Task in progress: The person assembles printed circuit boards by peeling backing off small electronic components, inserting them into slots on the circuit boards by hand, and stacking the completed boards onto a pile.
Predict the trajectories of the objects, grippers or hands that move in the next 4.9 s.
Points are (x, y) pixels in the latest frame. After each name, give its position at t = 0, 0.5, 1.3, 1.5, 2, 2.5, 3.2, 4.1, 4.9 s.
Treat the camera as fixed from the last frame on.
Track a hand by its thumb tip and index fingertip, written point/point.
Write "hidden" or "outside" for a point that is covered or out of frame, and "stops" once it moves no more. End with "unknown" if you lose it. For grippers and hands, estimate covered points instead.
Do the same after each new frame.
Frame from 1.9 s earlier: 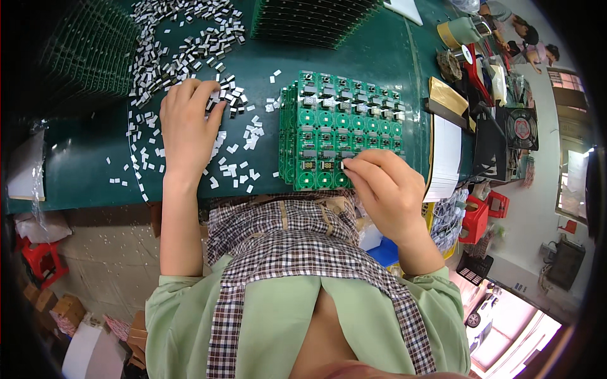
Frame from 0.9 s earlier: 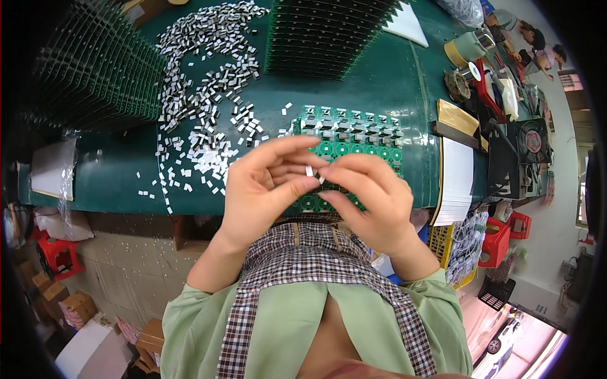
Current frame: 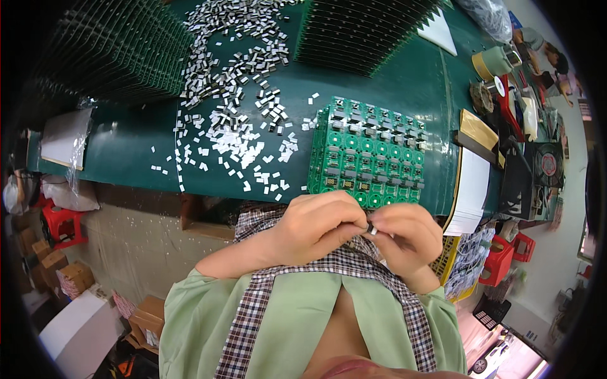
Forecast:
small black and white display component: (371, 228) (360, 215) (380, 186) (378, 188) hidden hidden (379, 188) (379, 188) hidden
small black and white display component: hidden hidden hidden (280, 136) (346, 189) (365, 212) (368, 233) (395, 190) hidden
left hand: (357, 227)/(358, 220) (339, 216)/(347, 207) (279, 137)/(276, 129) (279, 138)/(278, 128) (330, 193)/(340, 160) (350, 214)/(352, 204) (356, 234)/(358, 225) (280, 138)/(281, 124) (297, 152)/(301, 139)
right hand: (363, 231)/(376, 220) (363, 218)/(371, 209) (390, 200)/(388, 185) (387, 200)/(386, 187) (354, 213)/(359, 187) (357, 216)/(369, 200) (361, 233)/(370, 221) (402, 196)/(403, 187) (395, 204)/(397, 185)

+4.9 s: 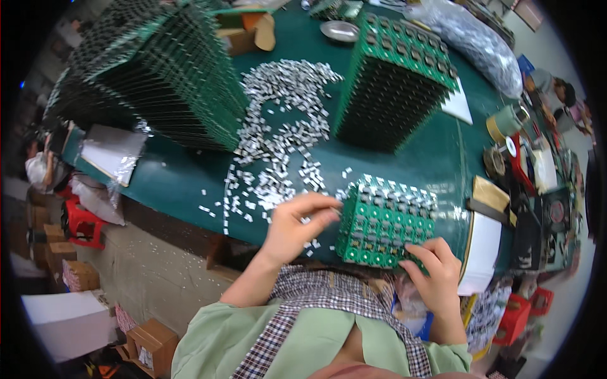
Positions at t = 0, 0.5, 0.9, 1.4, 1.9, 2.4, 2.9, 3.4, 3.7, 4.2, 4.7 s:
small black and white display component: (338, 210) (401, 261) (411, 263) (410, 249) (405, 251) (466, 213) (459, 209) (457, 209) (461, 207) (475, 218) (418, 254)
left hand: (332, 215)/(336, 205) (392, 260)/(398, 248) (406, 262)/(410, 254) (405, 250)/(413, 237) (396, 251)/(398, 244) (275, 172)/(275, 165) (279, 159)/(280, 152) (282, 163)/(284, 156) (279, 158)/(278, 160) (297, 178)/(303, 161) (288, 162)/(289, 155)
right hand: (410, 264)/(412, 247) (398, 263)/(409, 253) (405, 267)/(418, 254) (406, 252)/(421, 243) (401, 252)/(413, 246) (461, 217)/(467, 212) (457, 212)/(462, 209) (456, 214)/(460, 210) (458, 211)/(462, 207) (472, 225)/(477, 216) (427, 267)/(426, 252)

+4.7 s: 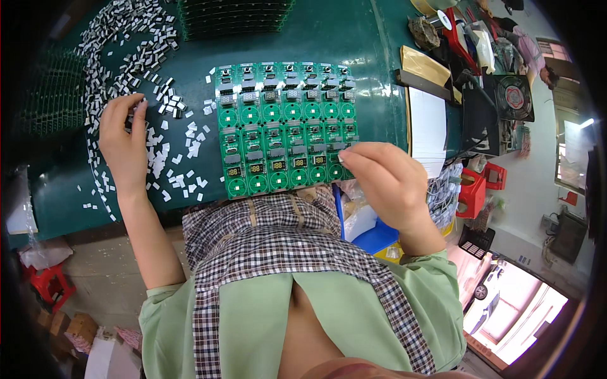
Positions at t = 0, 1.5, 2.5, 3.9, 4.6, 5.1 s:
small black and white display component: (143, 100) (320, 203) (329, 219) (352, 150) stops
left hand: (139, 104)/(138, 95) (302, 212)/(300, 201) (315, 225)/(319, 210) (273, 192)/(273, 126) (275, 189)/(271, 129) (275, 187)/(269, 128)
right hand: (358, 171)/(350, 154) (314, 207)/(321, 193) (324, 223)/(334, 213) (366, 160)/(360, 150) (364, 165)/(357, 149) (349, 161)/(348, 149)

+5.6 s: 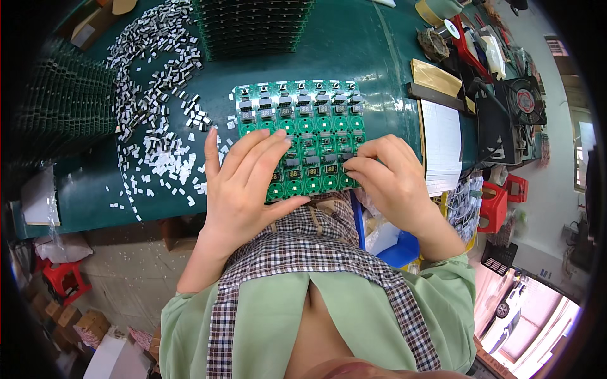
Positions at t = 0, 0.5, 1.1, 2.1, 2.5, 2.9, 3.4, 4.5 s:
green circuit board panel: (302, 137) (302, 134) outside outside outside outside outside hidden
small black and white display component: hidden hidden hidden hidden hidden hidden (261, 132) (269, 186)
left hand: (293, 197)/(285, 142) (273, 205)/(230, 117) (237, 49)/outside unknown
right hand: (360, 175)/(355, 163) (341, 197)/(369, 109) (372, 48)/outside outside (526, 323)/(510, 307) outside/(451, 357) (282, 145)/(260, 99) (271, 189)/(268, 172)

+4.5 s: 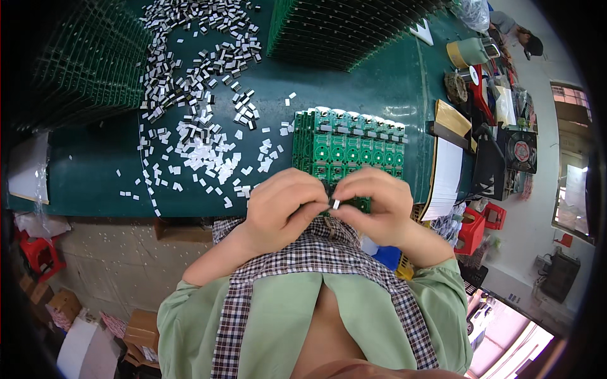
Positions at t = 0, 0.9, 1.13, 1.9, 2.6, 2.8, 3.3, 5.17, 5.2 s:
small black and white display component: (334, 204) (329, 185) (329, 190) (326, 161) (334, 203) (329, 194) (342, 178) (324, 141) (324, 141)
left hand: (325, 205)/(321, 197) (317, 186)/(315, 175) (319, 190)/(317, 181) (317, 166)/(314, 157) (317, 208)/(323, 193) (314, 193)/(320, 183) (309, 188)/(314, 176) (322, 192)/(318, 180) (322, 193)/(318, 181)
right hand: (332, 206)/(338, 192) (331, 189)/(335, 174) (332, 196)/(334, 179) (332, 167)/(336, 153) (332, 211)/(330, 194) (336, 193)/(332, 182) (343, 179)/(346, 169) (328, 198)/(337, 181) (327, 200)/(337, 181)

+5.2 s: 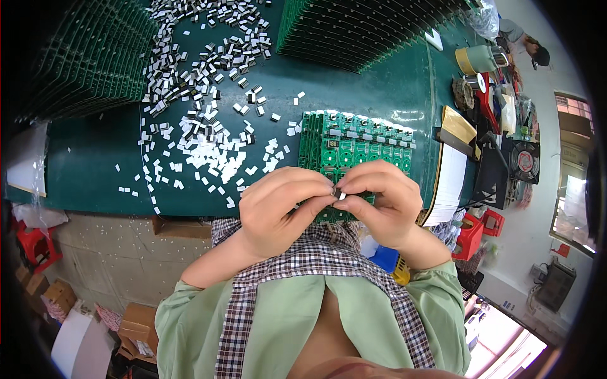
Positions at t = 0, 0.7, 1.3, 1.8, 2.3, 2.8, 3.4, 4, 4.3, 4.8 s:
small black and white display component: (340, 194) (342, 211) (343, 203) (352, 164) (357, 143) (350, 145) stops
small black and white display component: hidden hidden hidden hidden hidden (254, 141) (257, 139) (329, 191) (337, 207) (338, 200)
left hand: (328, 197)/(325, 185) (327, 208)/(330, 201) (327, 205)/(336, 190) (288, 159)/(295, 141) (271, 147)/(265, 136) (246, 148)/(248, 136) (249, 144)/(250, 136) (324, 198)/(323, 184) (326, 203)/(327, 194) (321, 200)/(325, 190)
right hand: (333, 204)/(344, 186) (340, 214)/(345, 202) (342, 209)/(348, 196) (354, 172)/(358, 158) (363, 151)/(366, 139) (365, 158)/(358, 141) (364, 157)/(357, 142) (334, 200)/(341, 187) (337, 210)/(345, 193) (340, 206)/(345, 193)

